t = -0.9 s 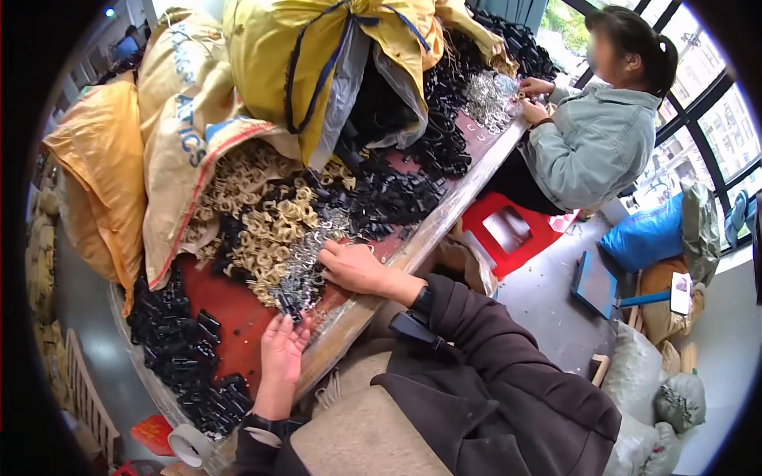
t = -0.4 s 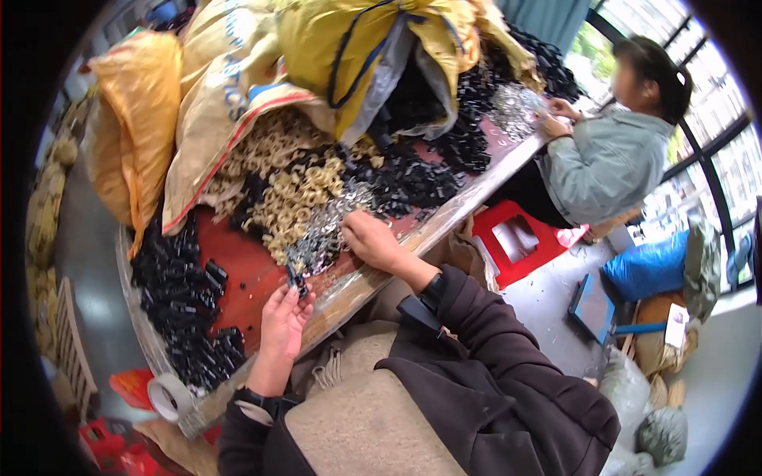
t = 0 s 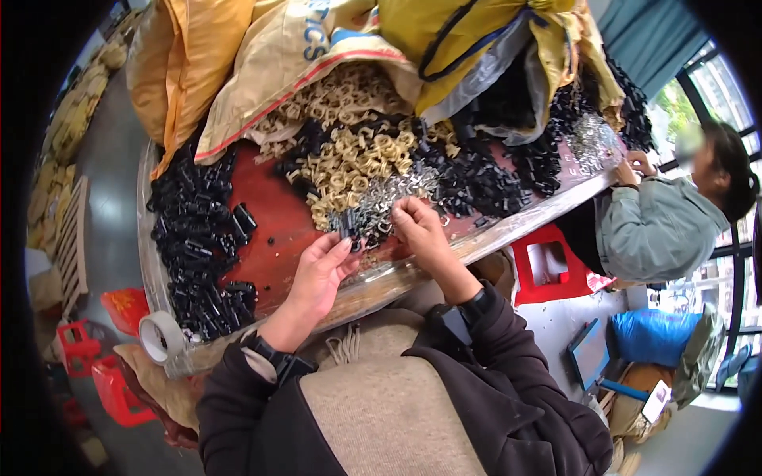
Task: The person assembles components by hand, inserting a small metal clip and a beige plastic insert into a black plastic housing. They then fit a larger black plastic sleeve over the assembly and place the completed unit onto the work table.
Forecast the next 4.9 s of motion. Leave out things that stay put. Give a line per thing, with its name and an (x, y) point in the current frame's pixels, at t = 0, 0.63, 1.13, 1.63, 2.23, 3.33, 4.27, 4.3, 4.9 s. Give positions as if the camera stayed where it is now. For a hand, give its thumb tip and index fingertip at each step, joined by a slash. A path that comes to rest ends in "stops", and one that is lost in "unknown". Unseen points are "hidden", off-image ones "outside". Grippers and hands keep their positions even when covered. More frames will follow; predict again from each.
black plastic housing: (349, 226) (360, 216) (346, 234) (346, 231) (367, 223) (360, 236) (369, 251) (370, 252) (349, 252)
small bent metal clip: hidden hidden hidden (400, 217) (392, 224) (372, 251) (381, 259) (380, 261) (405, 210)
left hand: (344, 241)/(348, 234) (355, 226)/(362, 219) (342, 248)/(349, 242) (340, 243)/(348, 237) (362, 237)/(369, 227) (354, 251)/(358, 237) (360, 260)/(369, 250) (360, 262)/(370, 252) (338, 257)/(351, 254)
right hand: (394, 210)/(393, 214) (405, 231)/(404, 237) (408, 241)/(408, 231) (405, 221)/(408, 217) (394, 233)/(394, 234) (374, 254)/(371, 250) (387, 256)/(388, 257) (386, 258)/(388, 257) (405, 220)/(409, 215)

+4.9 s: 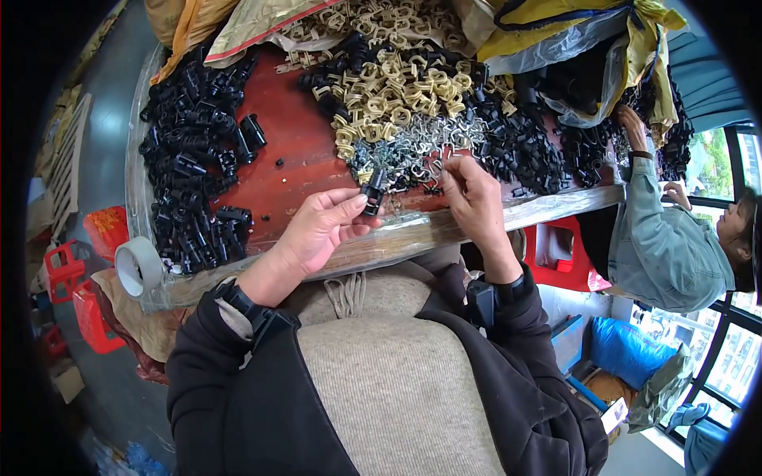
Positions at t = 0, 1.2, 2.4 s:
black plastic housing: (373, 194) (373, 197) (367, 172)
left hand: (359, 198)/(373, 196) (356, 212)/(372, 200) (351, 184)/(364, 179)
right hand: (443, 172)/(449, 166) (400, 195)/(394, 202) (395, 237)/(390, 218)

